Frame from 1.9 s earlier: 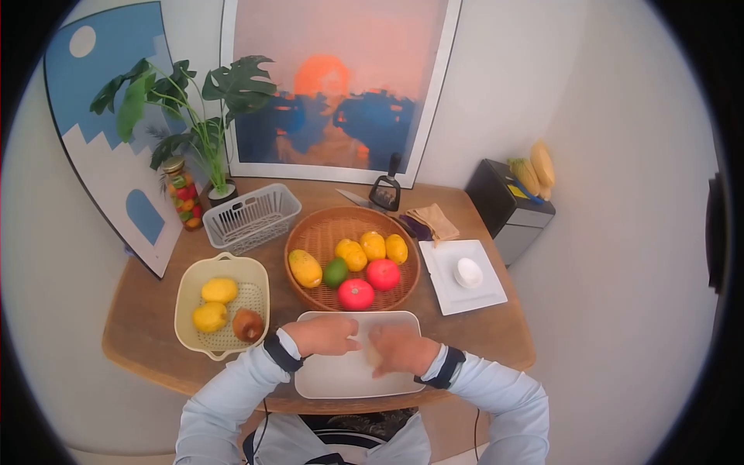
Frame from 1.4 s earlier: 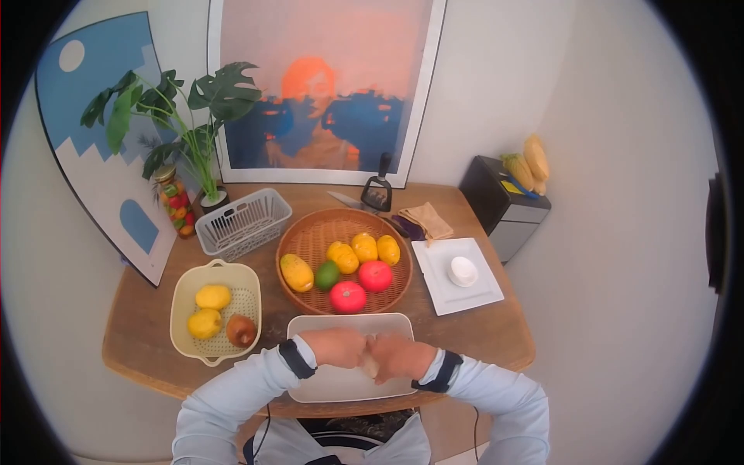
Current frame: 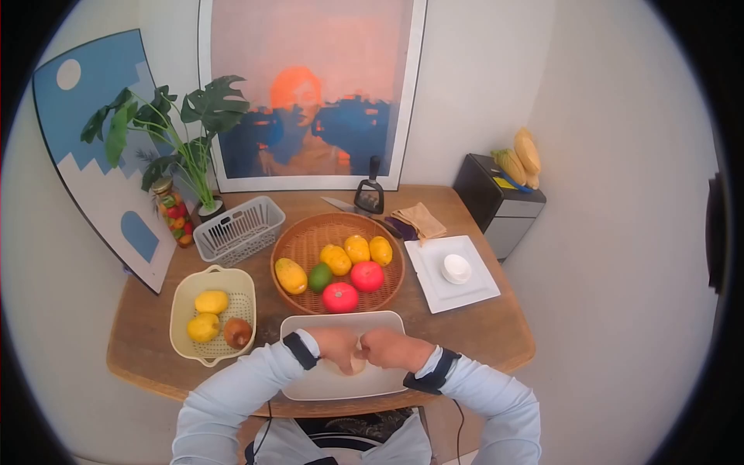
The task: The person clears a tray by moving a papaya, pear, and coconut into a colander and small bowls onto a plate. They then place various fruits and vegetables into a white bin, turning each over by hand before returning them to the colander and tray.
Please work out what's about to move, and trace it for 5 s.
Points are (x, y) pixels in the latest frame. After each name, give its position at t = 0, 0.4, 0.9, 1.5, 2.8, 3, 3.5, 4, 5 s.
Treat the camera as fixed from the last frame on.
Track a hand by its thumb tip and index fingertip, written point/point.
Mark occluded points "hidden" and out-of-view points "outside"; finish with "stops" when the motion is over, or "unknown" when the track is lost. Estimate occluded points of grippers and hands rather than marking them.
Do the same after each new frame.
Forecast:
cream-colored round fruit: (356, 360) (350, 354) (357, 360) (359, 358) (356, 247) (358, 227) (340, 238) (340, 252) (341, 257)
left hand: (345, 372)/(350, 352) (361, 358)/(363, 340) (358, 355)/(364, 334) (345, 354)/(362, 339) (330, 229)/(353, 231) (338, 223)/(355, 218) (320, 230)/(341, 225) (326, 234)/(353, 233) (329, 236)/(353, 239)
right hand: (359, 364)/(365, 351) (358, 365)/(362, 351) (359, 367)/(357, 349) (363, 368)/(361, 347) (355, 242)/(356, 237) (370, 219)/(357, 221) (331, 247)/(352, 226) (332, 252)/(347, 229) (339, 246)/(345, 234)

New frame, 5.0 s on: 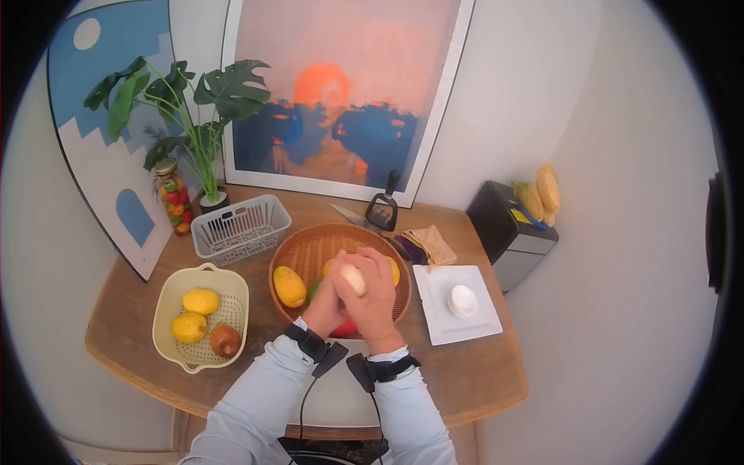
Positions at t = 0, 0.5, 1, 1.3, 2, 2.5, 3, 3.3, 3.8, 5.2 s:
cream-colored round fruit: (351, 281) (371, 277) (356, 283) (362, 281) (361, 274) (326, 266) (304, 253) stops
brown pear: (224, 339) (224, 339) (224, 339) (224, 339) (224, 339) (224, 339) (224, 339) (224, 339) (224, 343) (338, 385)
left hand: (340, 255)/(365, 261) (365, 271)/(373, 258) (346, 259)/(363, 261) (357, 267)/(361, 265) (359, 265)/(358, 253) (320, 262)/(316, 257) (341, 272)/(328, 258) (341, 267)/(334, 260) (231, 335)/(247, 308) (354, 390)/(343, 377)
right hand: (350, 270)/(359, 257) (386, 262)/(384, 255) (362, 269)/(362, 261) (376, 265)/(373, 263) (376, 263)/(371, 264) (343, 287)/(347, 271) (348, 288)/(348, 284) (342, 288)/(344, 287) (338, 286)/(340, 289) (368, 370)/(371, 358)

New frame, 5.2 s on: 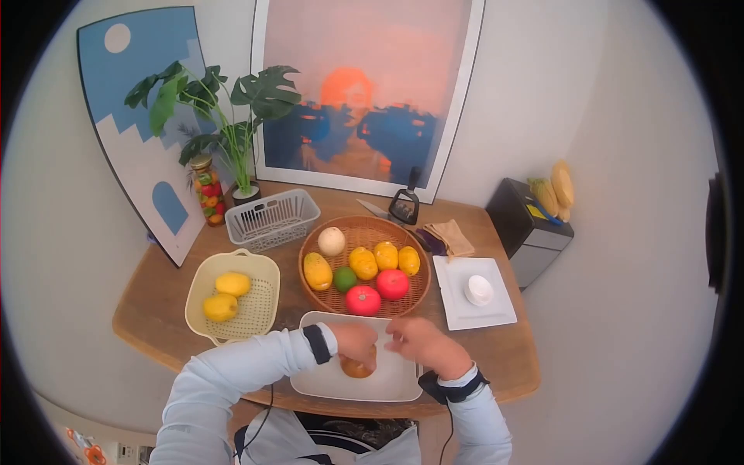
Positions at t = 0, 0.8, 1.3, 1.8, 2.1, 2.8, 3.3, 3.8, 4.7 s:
brown pear: (358, 362) (378, 362) (369, 371) (356, 367) (363, 376) (370, 375) (388, 265) (370, 260) (390, 266)
left hand: (373, 365)/(364, 353) (351, 365)/(353, 347) (376, 384)/(376, 369) (377, 368)/(365, 359) (366, 355)/(360, 362) (376, 360)/(364, 362) (380, 235)/(399, 249) (348, 233)/(374, 241) (378, 249)/(390, 249)
right hand: (387, 344)/(390, 334) (366, 371)/(378, 357) (381, 372)/(383, 362) (379, 375)/(390, 357) (360, 385)/(369, 374) (357, 380)/(357, 370) (373, 275)/(394, 256) (373, 250)/(380, 241) (407, 248)/(399, 250)

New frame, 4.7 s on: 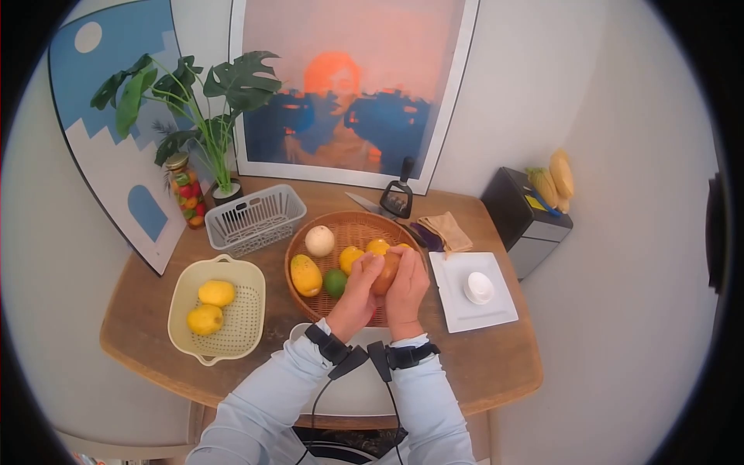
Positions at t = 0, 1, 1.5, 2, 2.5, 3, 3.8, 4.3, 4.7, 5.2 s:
right hand: (405, 253)/(396, 254) (365, 273)/(374, 252) (394, 258)/(396, 257) (378, 263)/(383, 260) (385, 256)/(384, 256) (373, 260)/(385, 249) (382, 258)/(384, 261) (394, 253)/(392, 256) (385, 256)/(388, 256) (386, 256)/(395, 252)

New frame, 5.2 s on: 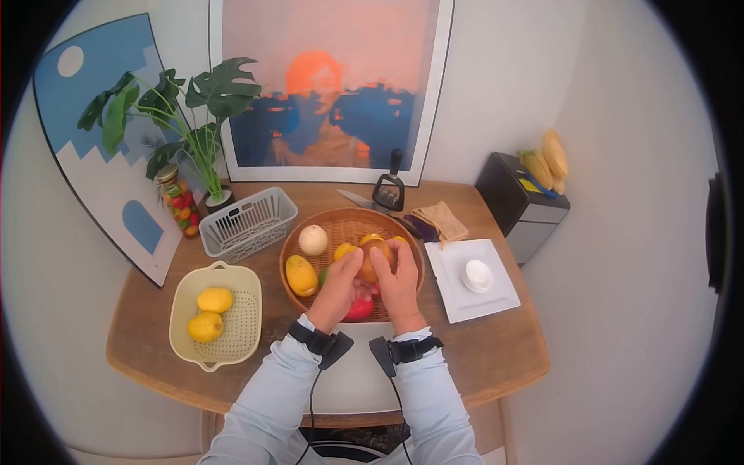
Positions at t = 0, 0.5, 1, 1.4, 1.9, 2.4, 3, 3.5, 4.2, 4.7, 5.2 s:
left hand: (359, 254)/(372, 251) (356, 254)/(368, 256) (361, 253)/(366, 249) (358, 253)/(370, 252) (349, 245)/(369, 243) (374, 263)/(369, 245) (356, 255)/(365, 248) (346, 245)/(357, 234) (364, 257)/(367, 244) (372, 260)/(377, 256) (380, 267)/(375, 250)
right hand: (375, 250)/(385, 245) (371, 253)/(379, 248) (372, 252)/(377, 247) (373, 253)/(384, 243) (369, 255)/(381, 245) (391, 246)/(383, 251) (382, 249)/(383, 252) (374, 253)/(379, 244) (379, 249)/(380, 251) (384, 247)/(388, 244) (393, 245)/(387, 252)

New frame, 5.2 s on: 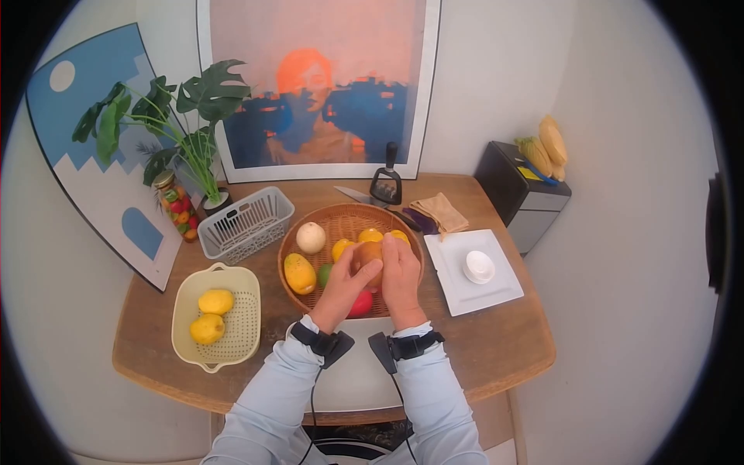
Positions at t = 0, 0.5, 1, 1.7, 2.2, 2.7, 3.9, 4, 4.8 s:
left hand: (375, 261)/(371, 245) (373, 262)/(369, 238) (376, 264)/(371, 239) (359, 251)/(368, 243) (346, 244)/(359, 254) (350, 248)/(356, 241) (339, 244)/(355, 241) (339, 245)/(354, 244) (352, 249)/(357, 241)
right hand: (387, 238)/(382, 246) (380, 242)/(377, 250) (380, 240)/(378, 247) (375, 243)/(379, 248) (368, 246)/(373, 249) (375, 244)/(370, 247) (360, 256)/(365, 243) (354, 259)/(364, 246) (363, 251)/(369, 249)

